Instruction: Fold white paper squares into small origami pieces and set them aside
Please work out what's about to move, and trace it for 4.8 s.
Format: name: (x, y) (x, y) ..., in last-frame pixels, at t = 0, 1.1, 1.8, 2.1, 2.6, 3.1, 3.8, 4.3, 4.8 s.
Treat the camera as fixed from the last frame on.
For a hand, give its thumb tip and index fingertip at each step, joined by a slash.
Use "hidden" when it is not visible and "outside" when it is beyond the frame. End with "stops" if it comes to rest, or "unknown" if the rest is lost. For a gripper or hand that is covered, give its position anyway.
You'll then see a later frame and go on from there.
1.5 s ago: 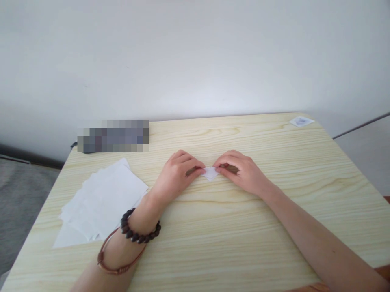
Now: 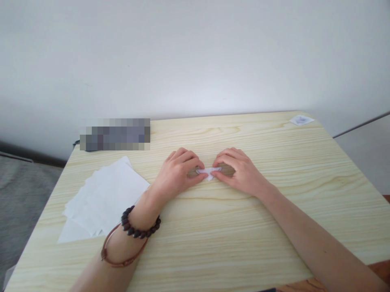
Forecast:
left hand: (206, 173)/(204, 170) (208, 170)/(207, 171) (210, 173)/(206, 171) (209, 172)/(208, 171) (209, 170)/(210, 166) (205, 164)/(207, 173) (209, 170)/(209, 158) (206, 166)/(207, 170) (207, 167)/(208, 169)
right hand: (213, 173)/(214, 170) (213, 171)/(214, 175) (215, 172)/(216, 175) (215, 172)/(215, 175) (216, 168)/(218, 174) (217, 166)/(220, 174) (220, 163)/(227, 174) (216, 168)/(219, 177) (214, 172)/(219, 177)

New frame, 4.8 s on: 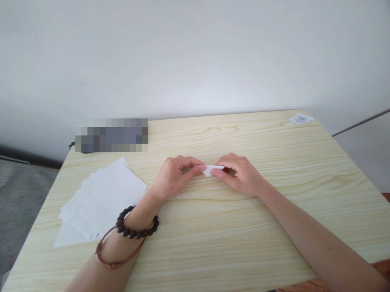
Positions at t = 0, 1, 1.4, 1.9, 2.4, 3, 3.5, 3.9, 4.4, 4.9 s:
left hand: (206, 167)/(207, 170) (208, 170)/(206, 166) (208, 175)/(206, 162) (208, 176)/(209, 167) (207, 175)/(208, 166) (204, 168)/(209, 166) (206, 169)/(205, 160) (200, 167)/(204, 159) (200, 164)/(200, 156) (205, 166)/(205, 162)
right hand: (212, 172)/(218, 178) (217, 163)/(223, 176) (216, 167)/(223, 178) (215, 166)/(215, 166) (211, 173)/(209, 164) (214, 166)/(211, 167) (220, 164)/(217, 166) (219, 165)/(219, 165) (214, 172)/(217, 158) (217, 168)/(212, 169)

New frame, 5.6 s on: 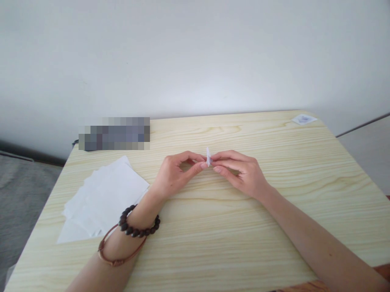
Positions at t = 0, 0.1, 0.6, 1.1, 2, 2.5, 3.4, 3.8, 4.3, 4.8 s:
folded white paper origami: (209, 159) (209, 159) (208, 162) (210, 164) stops
left hand: (207, 165)/(207, 164) (209, 168)/(206, 161) (208, 176)/(211, 155) (212, 174)/(214, 162) (205, 170)/(214, 160) (201, 166)/(197, 176) (199, 165)/(197, 172) (200, 167)/(196, 174) (204, 171)/(198, 177) (204, 171)/(198, 180)
right hand: (217, 169)/(210, 167) (218, 169)/(210, 168) (212, 173)/(211, 170) (212, 173)/(212, 171) (213, 164)/(215, 168) (211, 165)/(214, 171) (215, 165)/(215, 168) (216, 165)/(210, 162) (213, 167)/(213, 167) (212, 166)/(217, 172)

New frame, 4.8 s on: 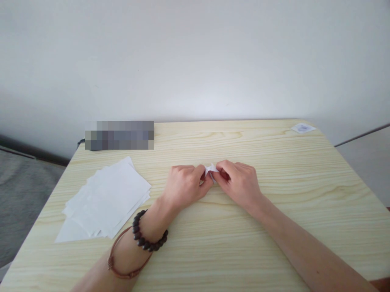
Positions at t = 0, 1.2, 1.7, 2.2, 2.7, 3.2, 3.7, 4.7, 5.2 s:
left hand: (205, 174)/(200, 183) (214, 166)/(214, 172) (218, 175)/(215, 169) (213, 173)/(215, 178) (215, 173)/(214, 179) (211, 171)/(212, 182) (210, 164)/(212, 168) (213, 170)/(211, 172) (215, 173)/(212, 171)
right hand: (213, 169)/(218, 176) (216, 168)/(221, 175) (217, 169)/(223, 177) (220, 167)/(222, 174) (217, 170)/(219, 174) (222, 170)/(219, 171) (222, 173)/(217, 166) (215, 171)/(216, 176) (215, 174)/(216, 173)

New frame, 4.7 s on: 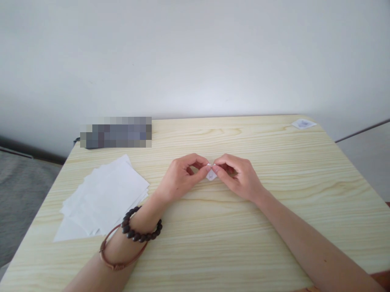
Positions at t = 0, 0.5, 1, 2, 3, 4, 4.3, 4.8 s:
folded white paper origami: (211, 173) (211, 164) (211, 167) (212, 175) (213, 166) (209, 152) (211, 157) (213, 158)
left hand: (212, 167)/(210, 170) (214, 171)/(210, 168) (211, 168)/(211, 171) (212, 168)/(209, 172) (209, 166)/(210, 160) (199, 151)/(195, 152) (203, 156)/(197, 155) (205, 160)/(199, 161)
right hand: (214, 169)/(215, 173) (214, 171)/(215, 171) (214, 171)/(217, 177) (215, 169)/(215, 173) (220, 160)/(220, 160) (229, 152)/(228, 152) (224, 157)/(225, 154) (218, 161)/(222, 158)

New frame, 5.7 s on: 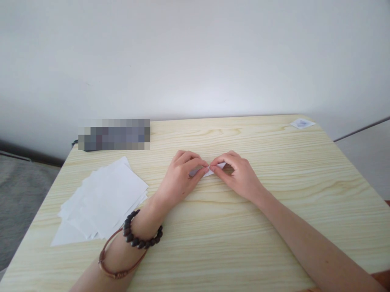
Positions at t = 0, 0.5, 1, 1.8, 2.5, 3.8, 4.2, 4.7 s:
left hand: (208, 170)/(211, 168) (206, 170)/(207, 171) (204, 169)/(206, 170) (202, 169)/(205, 162) (204, 167)/(203, 167) (201, 168)/(204, 168) (203, 168)/(206, 167) (203, 174)/(206, 173)
right hand: (213, 167)/(212, 169) (211, 171)/(214, 171) (210, 170)/(213, 169) (215, 169)/(213, 169) (216, 169)/(216, 170) (223, 166)/(218, 167) (222, 169)/(218, 171) (219, 172)/(214, 171)

